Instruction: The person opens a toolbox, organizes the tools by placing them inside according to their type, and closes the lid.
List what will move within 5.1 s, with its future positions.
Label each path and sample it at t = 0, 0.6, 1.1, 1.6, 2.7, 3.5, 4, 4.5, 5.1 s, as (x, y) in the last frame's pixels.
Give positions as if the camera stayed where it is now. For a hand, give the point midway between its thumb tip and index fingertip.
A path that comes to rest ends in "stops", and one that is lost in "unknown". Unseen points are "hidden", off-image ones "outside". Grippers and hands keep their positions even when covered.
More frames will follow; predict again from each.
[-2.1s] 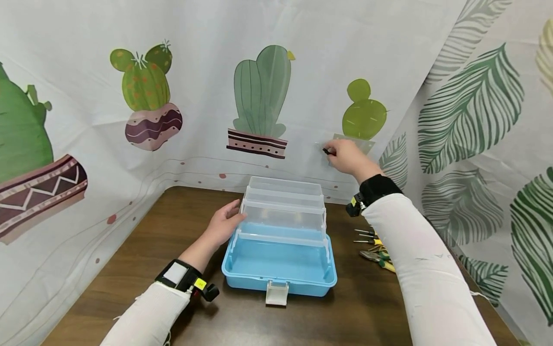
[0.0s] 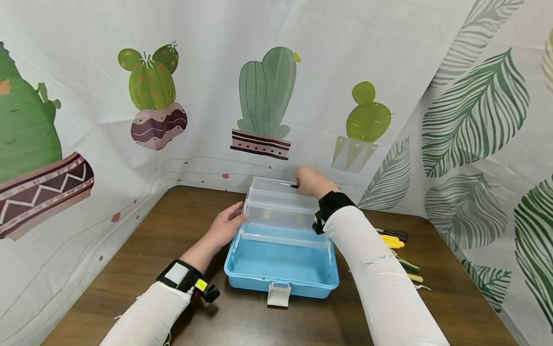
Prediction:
right hand: (297, 188) (296, 188) (297, 188) (296, 188) (297, 189) (298, 190) (306, 193) (352, 202) (389, 218)

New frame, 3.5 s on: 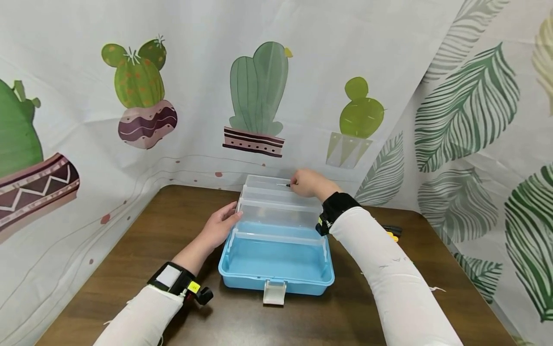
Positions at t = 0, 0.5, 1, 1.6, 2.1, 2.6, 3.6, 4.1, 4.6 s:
right hand: (293, 188) (300, 191) (347, 199) (383, 214) (385, 225) stops

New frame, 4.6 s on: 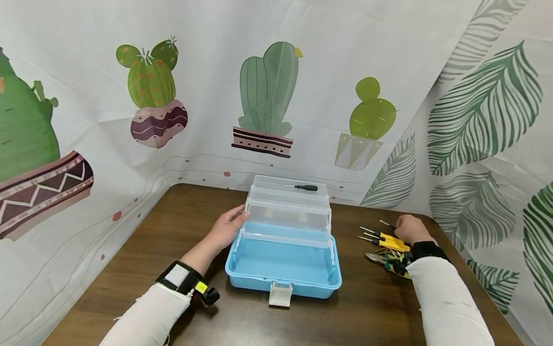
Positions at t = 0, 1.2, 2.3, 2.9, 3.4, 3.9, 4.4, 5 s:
small black screwdriver: (391, 226) (345, 160) (295, 179) (291, 183) stops
right hand: (395, 231) (343, 164) (297, 181) (293, 186) (291, 187) stops

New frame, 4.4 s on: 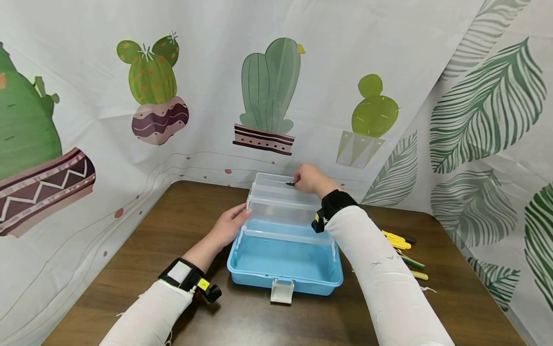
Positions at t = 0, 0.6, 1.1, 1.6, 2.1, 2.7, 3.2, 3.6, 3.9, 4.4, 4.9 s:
right hand: (293, 185) (290, 183) (285, 185) (288, 190) (315, 188) (366, 191) (387, 210) (387, 226) (386, 230) (387, 231) (394, 231)

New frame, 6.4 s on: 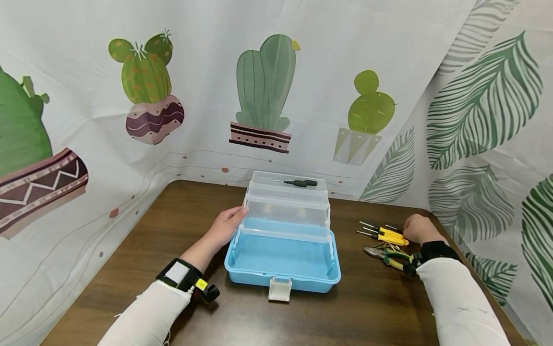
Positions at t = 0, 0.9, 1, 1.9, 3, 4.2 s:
small dark green-black screwdriver: (396, 229) (401, 223) (401, 219) (374, 173) (309, 157) (291, 181)
right hand: (402, 233) (402, 228) (401, 224) (374, 179) (309, 161) (292, 184)

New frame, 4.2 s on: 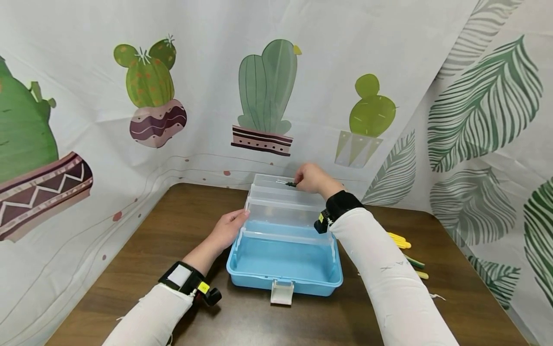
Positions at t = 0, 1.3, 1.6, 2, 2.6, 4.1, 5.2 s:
right hand: (293, 187) (292, 187) (292, 187) (292, 186) (301, 188) (383, 211) (382, 232)

